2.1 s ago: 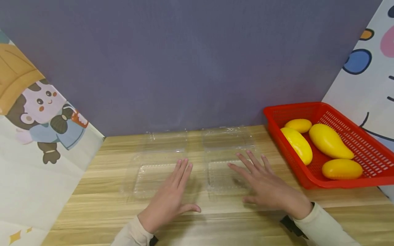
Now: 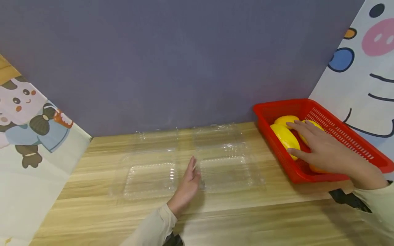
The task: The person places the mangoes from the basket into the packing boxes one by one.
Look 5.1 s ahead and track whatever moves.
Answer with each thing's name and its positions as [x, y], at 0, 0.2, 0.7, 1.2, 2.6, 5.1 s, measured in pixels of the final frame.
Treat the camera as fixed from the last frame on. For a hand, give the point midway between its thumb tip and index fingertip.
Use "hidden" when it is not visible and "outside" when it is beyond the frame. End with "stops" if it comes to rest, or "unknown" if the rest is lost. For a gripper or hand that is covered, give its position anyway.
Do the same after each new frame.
right hand: [290, 139] [297, 134] [312, 128] [309, 126] [314, 131] unknown

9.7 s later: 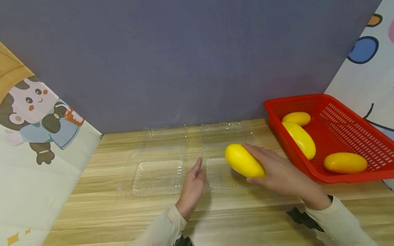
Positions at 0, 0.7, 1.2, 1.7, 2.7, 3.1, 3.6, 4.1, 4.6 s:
large yellow mango: [246, 162] [239, 166] [234, 167] [232, 167] [224, 170] stops
right hand: [248, 163] [241, 168] [235, 170] [237, 170] [227, 172] [225, 168] stops

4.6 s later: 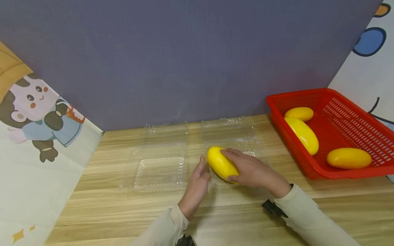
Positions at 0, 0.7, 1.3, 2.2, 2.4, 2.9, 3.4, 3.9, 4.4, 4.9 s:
right hand: [227, 165] [225, 164] [224, 163] [223, 164] [222, 163] [222, 163] [222, 164] [224, 161] [245, 152] [296, 145]

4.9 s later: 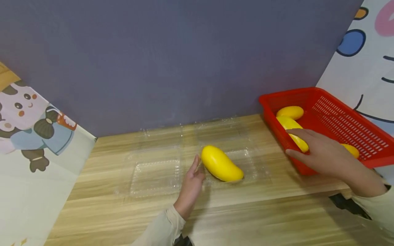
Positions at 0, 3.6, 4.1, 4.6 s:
orange-yellow oval mango: [346, 150] hidden hidden [327, 140]

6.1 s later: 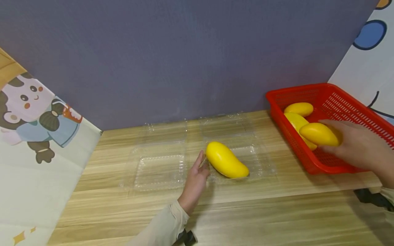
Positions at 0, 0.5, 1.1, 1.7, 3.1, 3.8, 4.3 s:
orange-yellow oval mango: [321, 135] [314, 134] [305, 134] [286, 136] [257, 147] [246, 148] [243, 151]
right hand: [327, 138] [317, 136] [309, 136] [287, 137] [258, 148] [247, 148] [245, 151]

